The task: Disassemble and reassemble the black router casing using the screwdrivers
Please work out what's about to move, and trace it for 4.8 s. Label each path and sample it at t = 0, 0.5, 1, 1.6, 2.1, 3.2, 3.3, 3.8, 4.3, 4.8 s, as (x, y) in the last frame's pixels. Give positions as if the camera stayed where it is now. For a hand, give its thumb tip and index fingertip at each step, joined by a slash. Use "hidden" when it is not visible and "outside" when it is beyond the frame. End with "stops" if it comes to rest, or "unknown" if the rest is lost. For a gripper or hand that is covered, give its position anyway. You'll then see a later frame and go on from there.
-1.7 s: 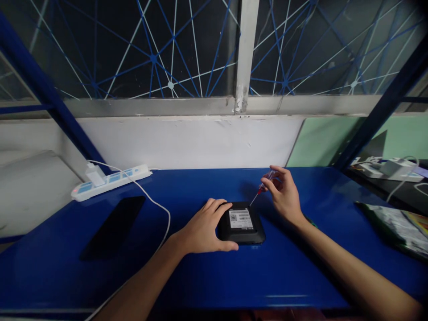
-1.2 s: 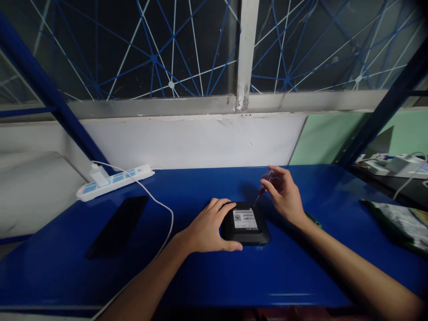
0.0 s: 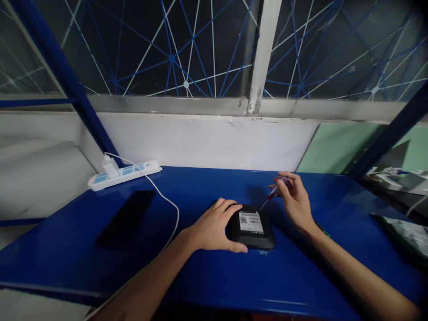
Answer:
black router cover with label and metal plate: (251, 226) (252, 225) (252, 225) (251, 225) (247, 218) stops
small red and clear screwdriver: (272, 194) (272, 195) (272, 194) (273, 193) (275, 199) (270, 204) stops
left hand: (247, 256)/(245, 207) (247, 256)/(245, 207) (247, 256)/(246, 207) (247, 257)/(245, 207) (244, 247)/(239, 202) stops
right hand: (279, 181)/(279, 175) (280, 181)/(279, 176) (282, 179)/(280, 177) (278, 181)/(278, 174) (280, 181)/(280, 173) (276, 184)/(273, 183) (274, 185)/(274, 183) (275, 183)/(275, 184) (275, 184)/(273, 180) (274, 185)/(274, 181)

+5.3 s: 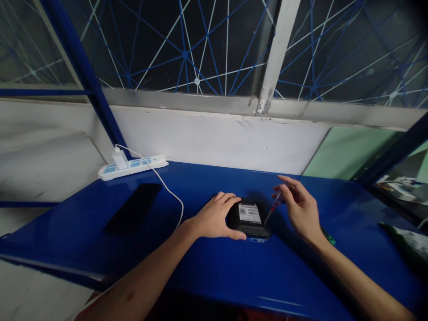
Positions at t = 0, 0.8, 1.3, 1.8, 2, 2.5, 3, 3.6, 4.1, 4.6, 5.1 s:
black router cover with label and metal plate: (249, 217) (259, 222) (258, 222) (258, 222) (258, 222) (257, 222) (258, 222) (257, 221) (245, 215) (242, 214) (239, 213)
black router base with green circuit board: (251, 234) hidden hidden hidden hidden hidden hidden hidden (247, 232) (244, 231) (243, 230)
small red and clear screwdriver: (274, 206) (261, 208) (261, 207) (260, 207) (260, 209) (260, 209) (261, 208) (260, 208) (282, 215) (269, 201) (273, 217)
green and black screwdriver: (329, 237) (329, 237) (329, 237) (329, 237) (329, 237) (329, 237) (329, 237) (329, 237) (329, 237) (329, 237) (309, 230)
left hand: (246, 243)/(243, 200) (259, 252)/(251, 206) (259, 252)/(251, 205) (258, 253)/(250, 205) (258, 253)/(250, 205) (259, 253)/(250, 206) (259, 253)/(251, 205) (258, 252)/(250, 205) (241, 239)/(239, 196) stops
right hand: (280, 186)/(278, 179) (271, 194)/(273, 186) (274, 193)/(270, 184) (272, 195)/(270, 186) (272, 195)/(273, 185) (273, 194)/(271, 183) (272, 195)/(269, 184) (273, 196)/(271, 183) (270, 192)/(272, 186) (267, 201)/(270, 191) (315, 231)/(326, 224)

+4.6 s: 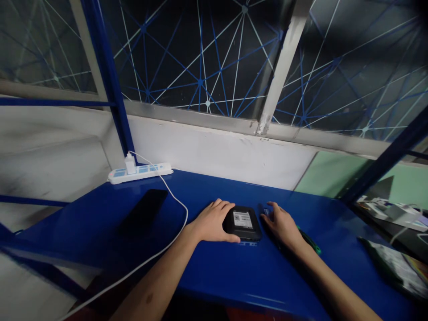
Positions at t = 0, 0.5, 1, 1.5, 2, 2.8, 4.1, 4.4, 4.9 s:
small red and clear screwdriver: (267, 212) (270, 226) stops
green and black screwdriver: (308, 241) (302, 234) (311, 227) (282, 204) (283, 207) (281, 209) (288, 240) (288, 236) (288, 233)
right hand: (264, 213)/(267, 203) (306, 241)/(315, 235) (314, 232)/(323, 224) (293, 199)/(297, 188) (293, 202)/(296, 193) (285, 209)/(295, 199) (297, 249)/(293, 236) (296, 243)/(290, 233) (296, 239)/(289, 230)

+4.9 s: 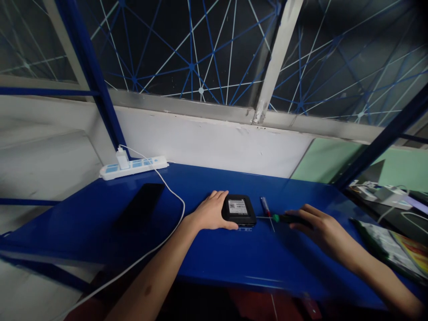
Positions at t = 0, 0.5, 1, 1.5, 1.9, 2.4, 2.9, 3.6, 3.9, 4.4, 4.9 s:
black router cover with label and metal plate: (238, 209) (239, 210) (238, 209) (238, 208) (239, 209) (240, 210) (245, 202) (247, 199) (248, 200) (250, 197) (248, 195)
black router base with green circuit board: (241, 223) (241, 224) (242, 224) (238, 221) (239, 223) (241, 223) (236, 217) (210, 207) stops
green and black screwdriver: (285, 218) (293, 219) (299, 211) stops
left hand: (238, 230)/(230, 191) (239, 231)/(230, 191) (239, 231)/(231, 192) (237, 227)/(232, 192) (237, 231)/(234, 193) (237, 234)/(234, 193) (230, 231)/(227, 186) (208, 227)/(210, 187) (245, 224)/(247, 187) (244, 218)/(254, 180) (253, 214)/(246, 175)
right hand: (293, 224)/(286, 215) (301, 226)/(297, 216) (299, 214)/(306, 215) (241, 223)/(239, 196) (245, 230)/(240, 193) (245, 230)/(241, 190) (250, 221)/(248, 184) (250, 216)/(252, 181) (251, 217)/(253, 178) (250, 217)/(256, 174) (247, 223)/(253, 176)

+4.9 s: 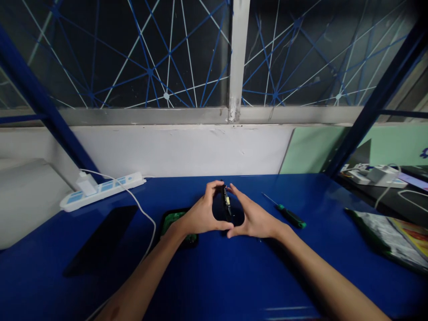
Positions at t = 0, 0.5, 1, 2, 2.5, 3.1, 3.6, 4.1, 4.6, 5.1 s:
black router cover with label and metal plate: (227, 205) (224, 205) (224, 208) (236, 242) (229, 225) (233, 237) stops
small red and clear screwdriver: (257, 237) (257, 237) (257, 237) (255, 222) (256, 221) (245, 202) (240, 208) (239, 209) stops
left hand: (232, 228)/(222, 183) (222, 225)/(215, 187) (218, 228)/(217, 185) (233, 279)/(229, 212) (231, 251)/(222, 206) (236, 268)/(227, 216) (237, 269)/(228, 215) stops
right hand: (229, 239)/(231, 182) (230, 230)/(233, 185) (233, 231)/(231, 188) (248, 204)/(247, 199) (248, 203)/(247, 198) (243, 193)/(247, 177) (239, 198)/(241, 184) (244, 191)/(248, 189) (244, 193)/(243, 189) (245, 192)/(244, 182)

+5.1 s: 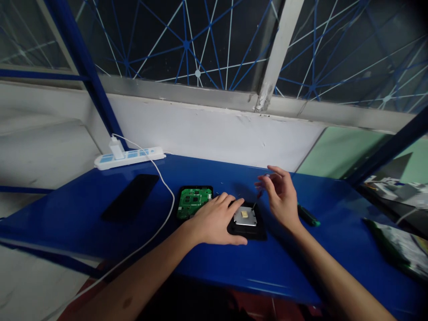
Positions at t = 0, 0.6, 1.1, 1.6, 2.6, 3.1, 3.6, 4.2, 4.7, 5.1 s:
right hand: (267, 180)/(267, 171) (257, 187)/(260, 177) (261, 184)/(261, 179) (265, 183)/(262, 176) (266, 182)/(267, 171) (265, 182)/(263, 175) (268, 182)/(262, 174) (267, 181)/(262, 175) (272, 180)/(262, 174) (267, 181)/(264, 169)

